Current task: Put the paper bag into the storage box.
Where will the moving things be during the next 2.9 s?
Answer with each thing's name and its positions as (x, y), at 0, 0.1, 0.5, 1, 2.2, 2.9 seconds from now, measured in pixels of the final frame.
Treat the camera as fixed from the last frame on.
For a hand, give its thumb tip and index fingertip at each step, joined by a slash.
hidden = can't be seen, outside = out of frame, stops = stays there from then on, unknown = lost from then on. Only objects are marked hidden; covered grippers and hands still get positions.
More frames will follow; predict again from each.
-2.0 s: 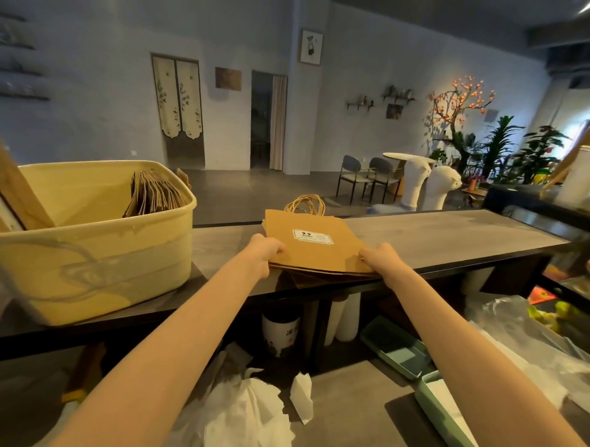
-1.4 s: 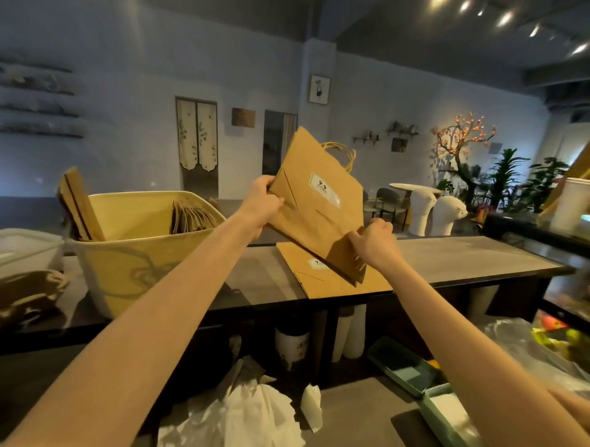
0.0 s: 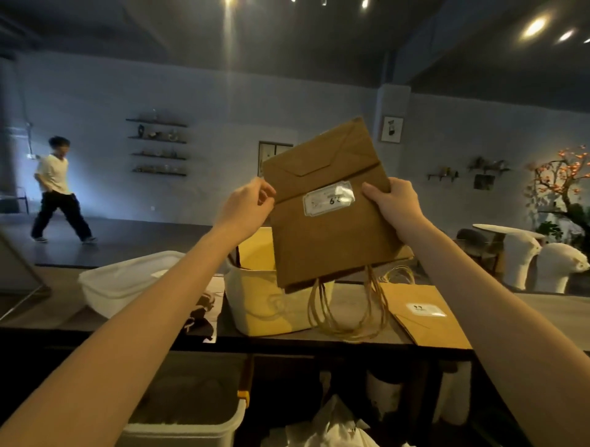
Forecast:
bunch of brown paper bags: (332, 207) (320, 201) (278, 215) (266, 247) hidden (299, 251)
left hand: (271, 193)/(272, 189) (256, 198)/(257, 199) (238, 214)/(239, 216) (232, 213)/(234, 212) (288, 198)/(292, 201) (392, 283)/(395, 288)
right hand: (363, 180)/(365, 186) (349, 174)/(353, 181) (289, 185)/(293, 191) (250, 238)/(256, 232) (276, 233)/(272, 238) (446, 290)/(443, 295)

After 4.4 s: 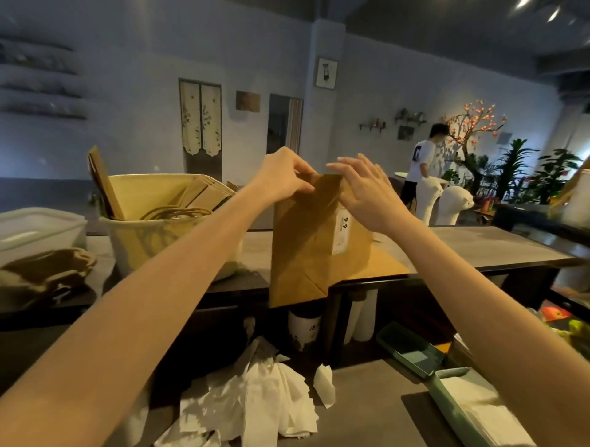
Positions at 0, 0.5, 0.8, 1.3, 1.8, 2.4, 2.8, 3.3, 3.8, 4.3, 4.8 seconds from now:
bunch of brown paper bags: (203, 196) (203, 196) (203, 196) (203, 196) (203, 196) (203, 196) (203, 196) (203, 196) (169, 190) (121, 202) (121, 195)
brown paper bag: (318, 238) (287, 231) (278, 182) (281, 185) (266, 177) (165, 171) (130, 192) (134, 196) (133, 194) (112, 194) (106, 187)
left hand: (316, 180)/(316, 168) (265, 137)/(260, 107) (194, 136)/(197, 133) (195, 178)/(196, 176) (185, 173)/(185, 176) (107, 152)/(115, 151) (103, 155)/(101, 145) (116, 153)/(123, 165) (117, 155)/(123, 166) (94, 161)/(93, 177) (95, 157)/(106, 171)
right hand: (334, 186)/(329, 163) (310, 169)/(304, 173) (317, 146)/(319, 149) (316, 158)/(321, 164) (306, 148)/(305, 157) (178, 128)/(184, 130) (120, 173)/(121, 172) (208, 173)/(216, 184) (191, 190)/(197, 193) (105, 187)/(120, 199) (106, 173)/(97, 161)

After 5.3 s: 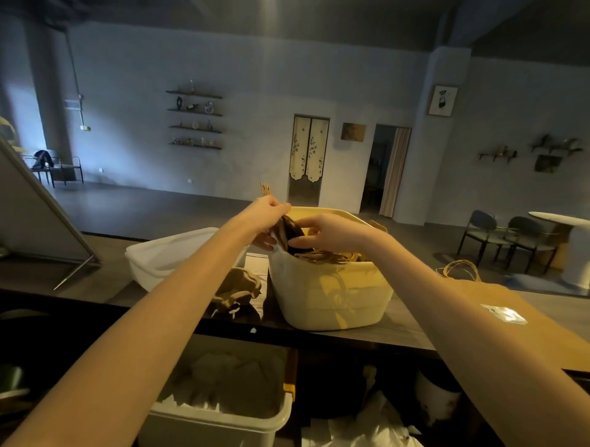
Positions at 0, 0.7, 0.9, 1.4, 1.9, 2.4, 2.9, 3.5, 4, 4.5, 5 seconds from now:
bunch of brown paper bags: (507, 320) (507, 320) (507, 320) (507, 320) (516, 319) (517, 321) (519, 308) (522, 334) (504, 257) (402, 157) (352, 172)
left hand: (286, 206)/(284, 208) (285, 198)/(281, 197) (317, 176)/(316, 178) (469, 262)/(465, 264) (494, 321)/(479, 312) (494, 321)/(475, 311) (472, 281)/(478, 277) (473, 238)/(479, 239) (421, 178)/(406, 151) (322, 203)/(323, 205) (296, 216)/(293, 206)
right hand: (289, 240)/(283, 227) (305, 222)/(299, 218) (333, 208)/(325, 208) (488, 255)/(477, 256) (560, 332)/(568, 335) (571, 342)/outside (547, 314)/(557, 318) (527, 284)/(519, 258) (552, 195)/(534, 197) (451, 126)/(441, 130) (380, 138)/(383, 133)

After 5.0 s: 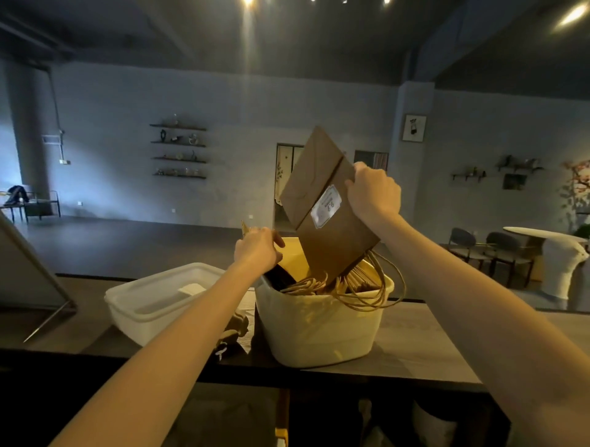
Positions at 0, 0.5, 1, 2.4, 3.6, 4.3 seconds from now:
bunch of brown paper bags: (330, 207) (288, 255) (285, 264) (288, 261) (289, 268) (289, 268)
left hand: (280, 249)/(277, 240) (267, 250)/(244, 241) (268, 251)/(266, 256) (261, 241)/(267, 248) (301, 241)/(300, 257) (292, 239)/(295, 254)
right hand: (354, 174)/(357, 169) (301, 255)/(307, 260) (295, 262)/(299, 268) (285, 245)/(286, 243) (320, 284)/(319, 281) (343, 278)/(342, 276)

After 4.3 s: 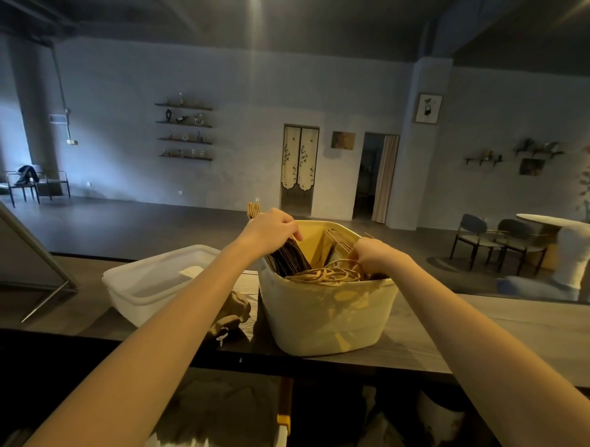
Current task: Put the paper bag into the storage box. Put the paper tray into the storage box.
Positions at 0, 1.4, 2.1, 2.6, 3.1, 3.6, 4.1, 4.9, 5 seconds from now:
stack of brown pulp cup trays: hidden outside outside outside outside (188, 304) (210, 286) (214, 292) (215, 295)
left hand: (298, 222)/(301, 238) (154, 368)/(181, 380) outside outside (89, 428)/(89, 445) (156, 287)/(161, 296) (191, 277)/(187, 283) (201, 286)/(196, 302) (199, 287)/(194, 305)
right hand: (353, 265)/(351, 262) (245, 335)/(228, 335) outside outside (164, 404)/(151, 440) (215, 282)/(211, 294) (241, 263)/(241, 271) (246, 270)/(250, 274) (243, 274)/(252, 277)

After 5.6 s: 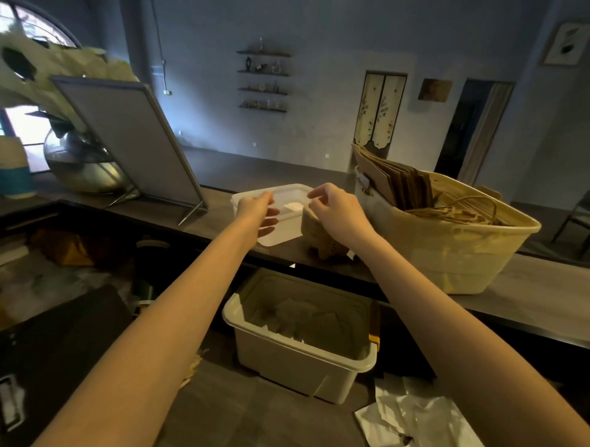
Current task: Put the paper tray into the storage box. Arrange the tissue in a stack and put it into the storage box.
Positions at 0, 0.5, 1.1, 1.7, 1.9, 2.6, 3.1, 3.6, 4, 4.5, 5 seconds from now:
translucent white plastic box: (281, 212) (259, 199) (228, 170) (216, 195) (212, 237) outside outside outside outside outside outside
left hand: (271, 192)/(275, 202) (228, 206)/(233, 212) (234, 177)/(242, 197) (171, 158)/(190, 192) (153, 182)/(175, 209) (199, 330)/(208, 327) (230, 389)/(244, 384) (237, 446)/(248, 440) (233, 429)/(238, 418) (250, 415)/(247, 400) outside
right hand: (311, 196)/(308, 191) (246, 218)/(256, 213) (241, 201)/(237, 184) (322, 155)/(337, 144) (320, 184)/(317, 183) (365, 345)/(362, 319) (383, 397)/(384, 367) outside/(381, 445) (359, 445)/(358, 428) (363, 446)/(361, 428) outside

